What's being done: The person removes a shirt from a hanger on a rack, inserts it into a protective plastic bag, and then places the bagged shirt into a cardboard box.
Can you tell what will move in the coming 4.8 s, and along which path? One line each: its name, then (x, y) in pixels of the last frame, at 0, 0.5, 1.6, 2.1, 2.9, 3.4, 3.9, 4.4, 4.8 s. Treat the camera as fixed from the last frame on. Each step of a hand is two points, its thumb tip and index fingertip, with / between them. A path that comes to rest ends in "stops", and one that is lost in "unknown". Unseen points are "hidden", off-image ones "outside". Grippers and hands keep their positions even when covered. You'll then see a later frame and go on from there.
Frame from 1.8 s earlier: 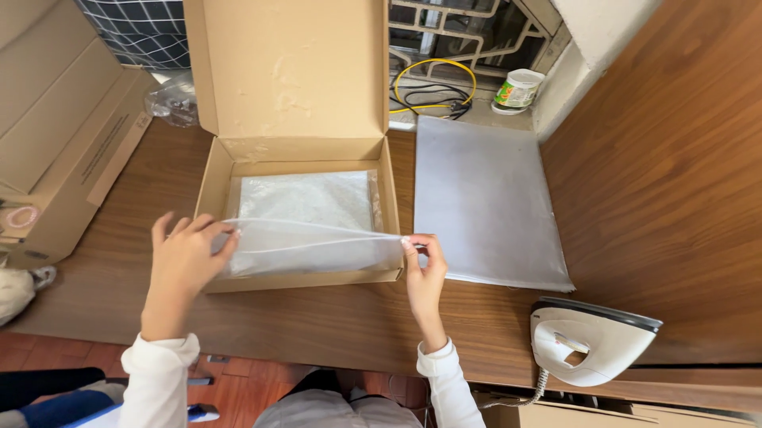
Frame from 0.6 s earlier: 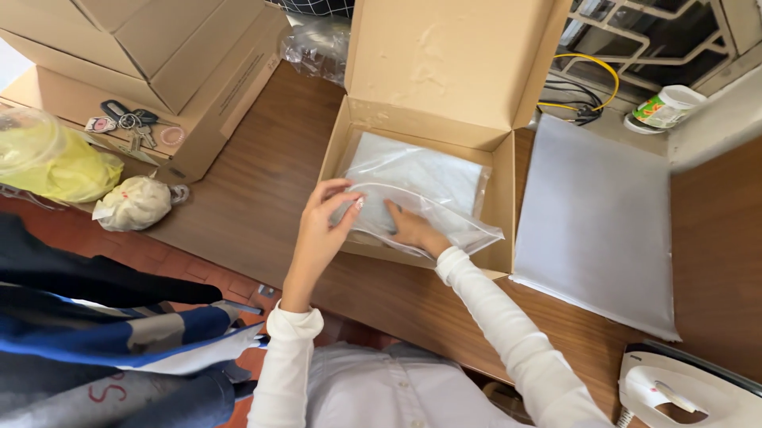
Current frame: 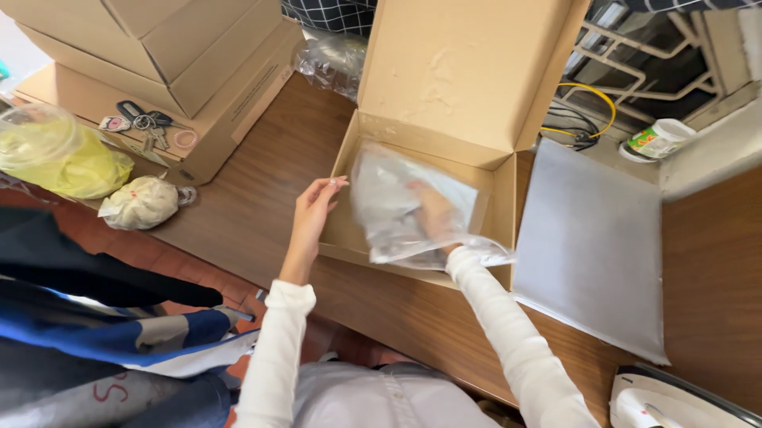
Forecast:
clear plastic zip bag: (417, 212) (533, 205) (441, 161) (404, 113) (396, 166) (409, 167) stops
light grey LAAS shirt: (411, 200) (518, 189) (668, 199) (538, 105) (602, 99) (419, 289) outside outside outside
left hand: (335, 182)/(346, 183) (468, 140)/(461, 146) (328, 96)/(340, 101) (324, 125)/(295, 101) (328, 142)/(284, 128) (403, 337)/(355, 239) outside/(246, 413) outside unknown
right hand: (418, 202)/(407, 185) (535, 223)/(541, 213) (708, 232)/(727, 226) (590, 105)/(579, 127) (703, 84)/(685, 86) (413, 247)/(381, 229) outside/(284, 427) outside outside

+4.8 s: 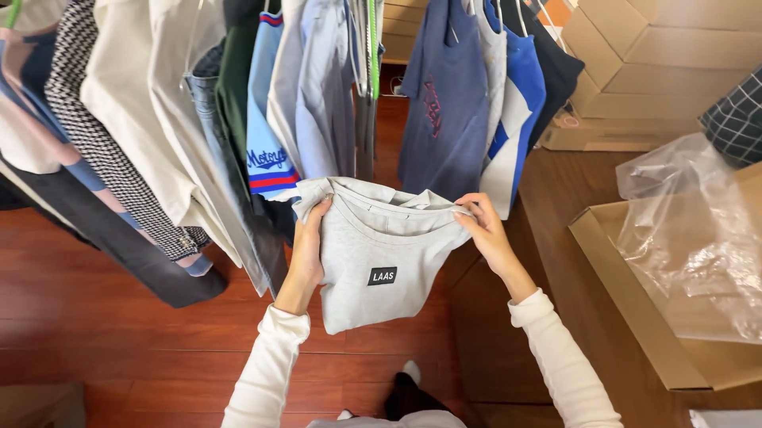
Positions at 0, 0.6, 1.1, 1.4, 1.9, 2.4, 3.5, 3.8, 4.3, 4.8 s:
light grey LAAS shirt: (375, 256) (361, 225) (370, 203) (374, 223) (350, 180) (314, 144) (355, 172) (397, 212) (443, 283) (419, 305)
green plastic hanger: (374, 50) (374, 50) (374, 50) (374, 50) (374, 50) outside (407, 51) (451, 85) (511, 176) (538, 201)
left hand: (335, 189)/(323, 187) (279, 169)/(262, 141) (283, 151)/(299, 163) (282, 134)/(292, 150) (287, 113)/(283, 124) (276, 82)/(270, 89) (312, 117)/(312, 118) (348, 161)/(348, 158) (413, 207)/(413, 200) (455, 261)/(459, 260)
right hand: (459, 215)/(460, 202) (435, 179)/(439, 187) (445, 148)/(457, 156) (445, 154)/(453, 150) (405, 94)/(404, 92) (348, 53)/(358, 56) (426, 109)/(422, 109) (470, 157)/(467, 157) (486, 215)/(497, 198) (556, 217)/(528, 233)

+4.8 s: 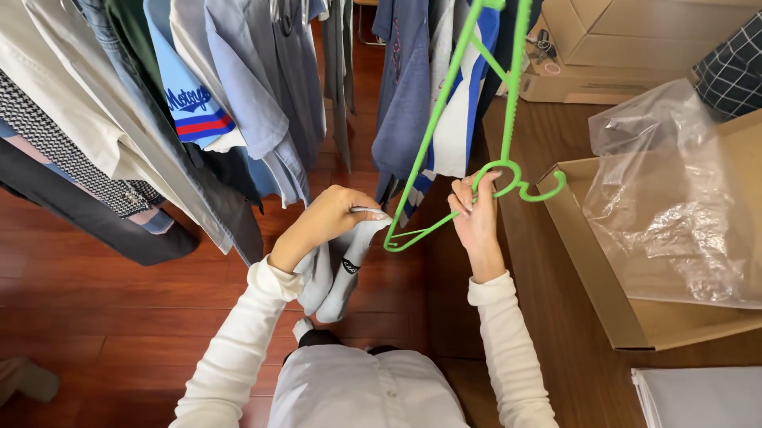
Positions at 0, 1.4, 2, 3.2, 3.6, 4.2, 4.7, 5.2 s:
light grey LAAS shirt: (339, 264) (343, 266) (335, 267) (177, 308) (161, 308) (159, 341) (153, 338) (151, 325)
green plastic hanger: (476, 149) (387, 212) (368, 194) (166, 242) (163, 254) (154, 255) (143, 261) (117, 268)
left hand: (382, 216)/(388, 216) (329, 203)/(333, 200) (245, 214)/(246, 219) (138, 317)/(130, 300) (86, 345)/(80, 340) outside (79, 339)/(74, 333) (92, 339)/(93, 332)
right hand: (499, 168)/(467, 186) (428, 189)/(420, 207) (400, 159)/(409, 179) (175, 196)/(205, 205) (179, 208)/(208, 215) (203, 204)/(220, 211) (123, 225)/(154, 231) (95, 235)/(137, 238)

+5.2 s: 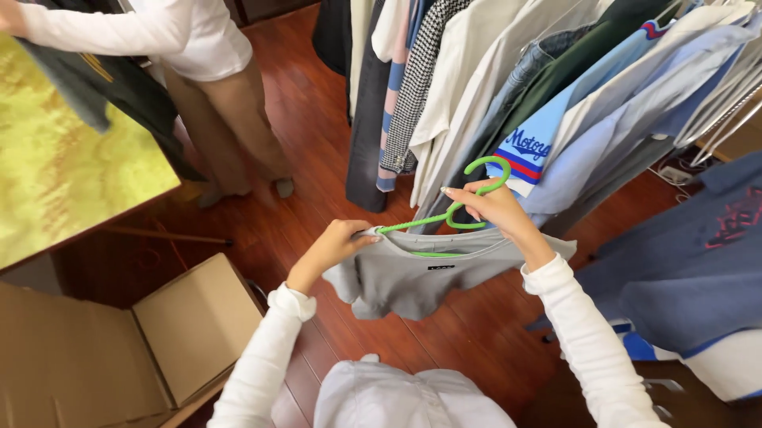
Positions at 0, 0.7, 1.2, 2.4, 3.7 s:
light grey LAAS shirt: (429, 271) (479, 274) (517, 300) (741, 221) outside
green plastic hanger: (452, 226) (501, 250) (568, 279) outside outside
left hand: (379, 242)/(378, 237) (429, 248)/(427, 242) (495, 236)/(490, 235) outside outside
right hand: (448, 194)/(464, 213) (502, 226)/(510, 250) (616, 374)/(614, 380) outside outside

